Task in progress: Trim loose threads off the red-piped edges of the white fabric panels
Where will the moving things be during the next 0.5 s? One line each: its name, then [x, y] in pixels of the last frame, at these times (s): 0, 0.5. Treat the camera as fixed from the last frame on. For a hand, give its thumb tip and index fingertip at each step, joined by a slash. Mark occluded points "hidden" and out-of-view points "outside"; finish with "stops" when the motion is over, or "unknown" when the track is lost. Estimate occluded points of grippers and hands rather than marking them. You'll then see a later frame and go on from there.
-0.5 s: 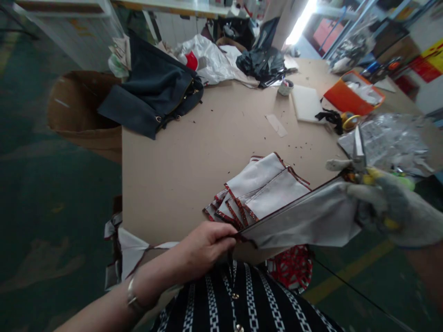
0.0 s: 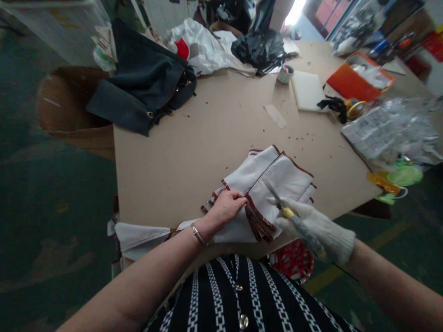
yellow-handled scissors: [284, 210] [267, 222]
right hand: [276, 220]/[271, 206] [259, 233]/[253, 228]

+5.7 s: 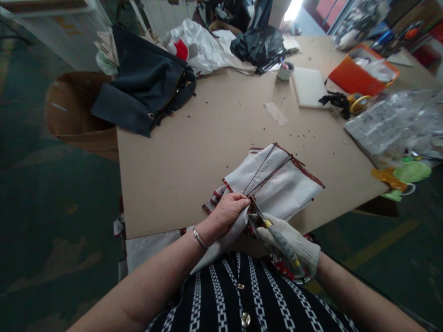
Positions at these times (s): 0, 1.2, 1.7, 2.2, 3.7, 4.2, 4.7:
yellow-handled scissors: [267, 222] hidden [279, 217] [269, 220] hidden hidden hidden
white red-piped fabric panel: [287, 192] [277, 185] hidden hidden hidden hidden hidden
white red-piped fabric panel: [223, 240] [318, 220] [284, 184] [284, 185] [278, 177] hidden hidden
white red-piped fabric panel: hidden [227, 250] [233, 232] [234, 233] [327, 203] [284, 187] [284, 187]
left hand: [251, 203]/[251, 206] [242, 228]/[247, 235] [251, 200]/[252, 203] [253, 201]/[254, 205] [250, 218]/[255, 223] [251, 199]/[251, 204] [252, 202]/[252, 206]

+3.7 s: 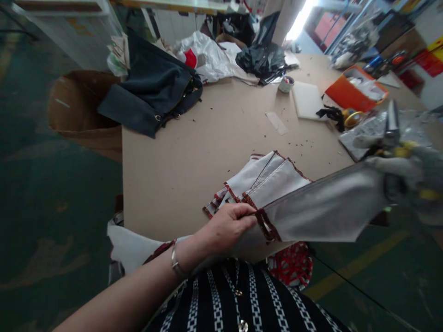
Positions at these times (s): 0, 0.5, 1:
white red-piped fabric panel: [325, 207] [284, 192] [284, 192]
left hand: [253, 220]/[257, 226] [253, 203]/[252, 207] [254, 206]/[253, 210]

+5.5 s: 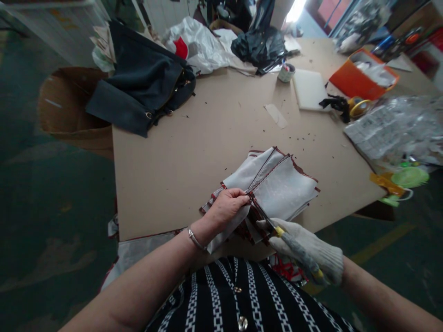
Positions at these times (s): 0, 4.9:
yellow-handled scissors: [276, 229] [267, 224]
right hand: [270, 243]/[259, 229] [257, 237]/[250, 225]

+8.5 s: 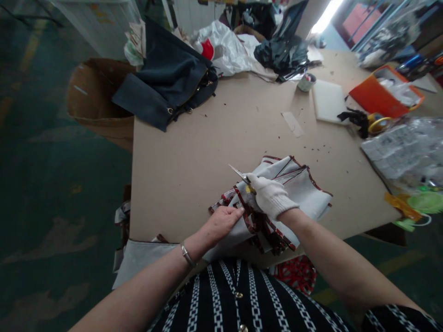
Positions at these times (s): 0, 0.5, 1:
white red-piped fabric panel: [228, 236] [260, 220] [265, 214]
left hand: [246, 210]/[242, 225] [281, 187]/[282, 183] [284, 182]/[285, 184]

